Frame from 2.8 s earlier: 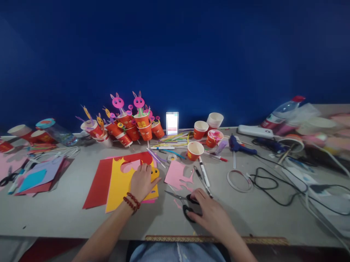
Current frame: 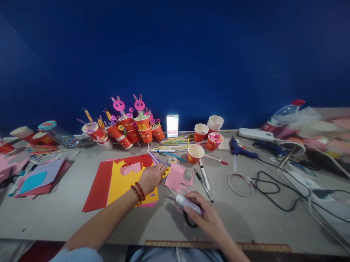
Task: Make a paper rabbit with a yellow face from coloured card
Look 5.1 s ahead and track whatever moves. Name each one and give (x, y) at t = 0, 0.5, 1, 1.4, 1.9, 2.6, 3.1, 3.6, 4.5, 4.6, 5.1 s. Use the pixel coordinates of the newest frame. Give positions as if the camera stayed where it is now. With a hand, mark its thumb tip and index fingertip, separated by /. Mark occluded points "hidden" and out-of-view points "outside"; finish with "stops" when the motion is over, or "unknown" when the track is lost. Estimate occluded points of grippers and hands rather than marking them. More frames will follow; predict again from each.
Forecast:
yellow card rabbit face: (166, 172) (157, 168) (177, 202) (180, 209) (176, 204) (177, 208) (176, 206) (175, 205) (173, 205) (174, 203) (174, 202)
purple and white glue stick: (189, 205) (199, 205) (205, 194) (198, 202) (199, 227) (193, 221) (194, 216) (193, 214) (190, 214) (193, 210) (192, 210)
left hand: (162, 173)/(163, 171) (162, 170)/(164, 175) (173, 196)/(180, 188) (179, 211)/(187, 200) (179, 205)/(186, 208) (177, 209)/(185, 206) (179, 209)/(185, 212) (178, 208)/(185, 202) (178, 208)/(184, 199) (177, 208)/(184, 198) (178, 206)/(183, 194)
right hand: (186, 207)/(184, 201) (196, 205)/(198, 201) (199, 202)/(200, 190) (193, 208)/(191, 204) (197, 225)/(191, 215) (189, 220)/(182, 209) (188, 217)/(183, 208) (187, 216)/(181, 207) (189, 211)/(184, 202) (190, 210)/(185, 202) (189, 207)/(186, 199)

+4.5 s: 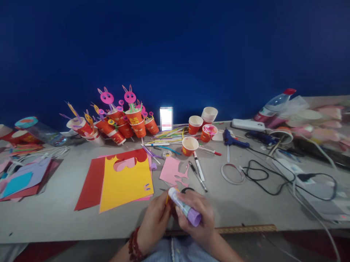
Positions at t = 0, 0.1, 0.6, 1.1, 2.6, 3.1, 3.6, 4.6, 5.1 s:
purple and white glue stick: (184, 207) (187, 202) (187, 203) (187, 204) (195, 203) (186, 203) (187, 205) (181, 207) (199, 184)
left hand: (173, 201)/(179, 192) (172, 201)/(179, 191) (173, 199)/(178, 188) (172, 198)/(177, 188) (170, 198)/(174, 185) (171, 198)/(176, 187) (171, 198)/(176, 186) (171, 201)/(177, 190) (165, 195)/(168, 194)
right hand: (183, 204)/(178, 196) (184, 203)/(179, 195) (184, 200)/(181, 193) (181, 204)/(177, 194) (188, 201)/(186, 192) (185, 201)/(182, 192) (181, 205)/(177, 194) (178, 205)/(172, 195) (205, 185)/(198, 181)

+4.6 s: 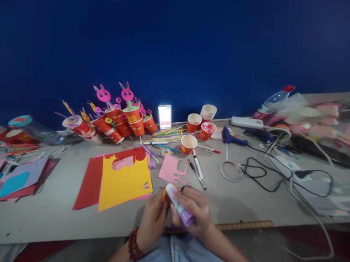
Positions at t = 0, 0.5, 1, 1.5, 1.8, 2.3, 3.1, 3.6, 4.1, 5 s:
yellow card rabbit face: (165, 195) (163, 194) (132, 183) (155, 166) (145, 169) (145, 181) (151, 195) (133, 192) (135, 191) (128, 198)
purple and white glue stick: (179, 205) (198, 182) (189, 191) (183, 198) (174, 196) (164, 193) (166, 205) (212, 151) stops
purple glue stick cap: (153, 164) (153, 164) (153, 164) (155, 171) (156, 177) (155, 187) (161, 201) (214, 146) stops
left hand: (169, 199)/(175, 188) (164, 193)/(167, 192) (131, 185)/(131, 185) (156, 165)/(156, 168) (147, 168)/(154, 172) (147, 179)/(154, 182) (151, 190)/(158, 194) (134, 191)/(136, 197) (136, 190)/(137, 191) (129, 194)/(129, 197)
right hand: (177, 204)/(171, 194) (203, 183)/(197, 179) (194, 191)/(189, 188) (180, 201)/(175, 188) (170, 200)/(167, 189) (165, 203)/(159, 185) (163, 209)/(158, 197) (208, 151)/(213, 156) (207, 156)/(216, 151) (152, 190)/(147, 188)

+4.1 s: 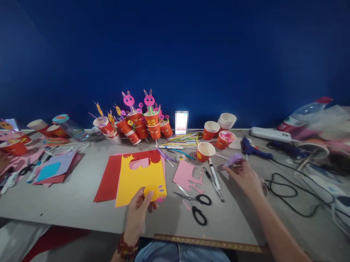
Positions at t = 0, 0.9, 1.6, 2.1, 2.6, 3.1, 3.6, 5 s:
yellow card rabbit face: (151, 192) (145, 198) (151, 197) (169, 195) (176, 192) (176, 194) (176, 199) (174, 197)
small pink card ear: (161, 190) hidden (164, 192) (176, 198) hidden hidden hidden (190, 204)
left hand: (152, 191)/(152, 193) (147, 194)/(146, 197) (154, 197)/(154, 200) (169, 197)/(169, 196) (174, 200)/(171, 192) (171, 193)/(168, 195) (172, 197)/(169, 200) (163, 205)/(169, 202)
right hand: (225, 166)/(235, 162) (166, 194)/(161, 191) (167, 192)/(164, 189) (179, 206)/(179, 207) (185, 199)/(183, 201) (190, 199)/(188, 201) (191, 210)/(183, 206) (197, 208)/(200, 212)

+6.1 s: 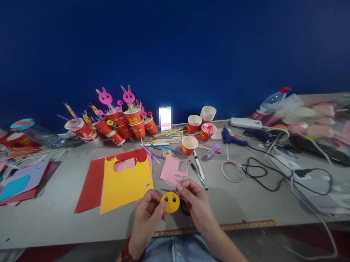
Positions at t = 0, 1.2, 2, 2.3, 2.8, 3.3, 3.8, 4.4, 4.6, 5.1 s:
yellow card rabbit face: (170, 202) (171, 201) (170, 201) (170, 201) (148, 189) (138, 185) (135, 185) (132, 187) (138, 189) (166, 196)
small pink card ear: (177, 188) (175, 188) (175, 189) (174, 189) (150, 178) (140, 174) (137, 173) (134, 175) (140, 177) (170, 185)
small pink card ear: (148, 185) (148, 185) (148, 185) (148, 185) (148, 185) (148, 185) (148, 185) (147, 178) (147, 176) (164, 182)
left hand: (165, 198)/(162, 204) (166, 197)/(163, 204) (166, 198)/(163, 204) (166, 198)/(163, 204) (142, 189)/(140, 192) (132, 186)/(129, 187) (130, 186)/(127, 187) (127, 189)/(124, 190) (130, 191)/(128, 192) (161, 194)/(158, 198)
right hand: (179, 186)/(181, 191) (178, 186)/(180, 193) (174, 192)/(177, 192) (174, 193)/(175, 191) (174, 186)/(175, 186) (176, 188)/(180, 196) (157, 185)/(158, 193) (149, 185)/(146, 185) (154, 179)/(149, 178) (164, 177)/(161, 179)

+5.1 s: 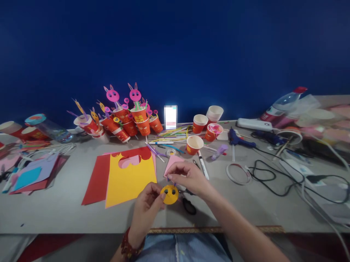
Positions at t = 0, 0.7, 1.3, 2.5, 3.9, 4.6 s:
right hand: (168, 175)/(166, 177) (172, 179)/(171, 184) (172, 180)/(171, 184) (171, 183)/(172, 186) (187, 181)/(186, 191) (184, 189)/(182, 193)

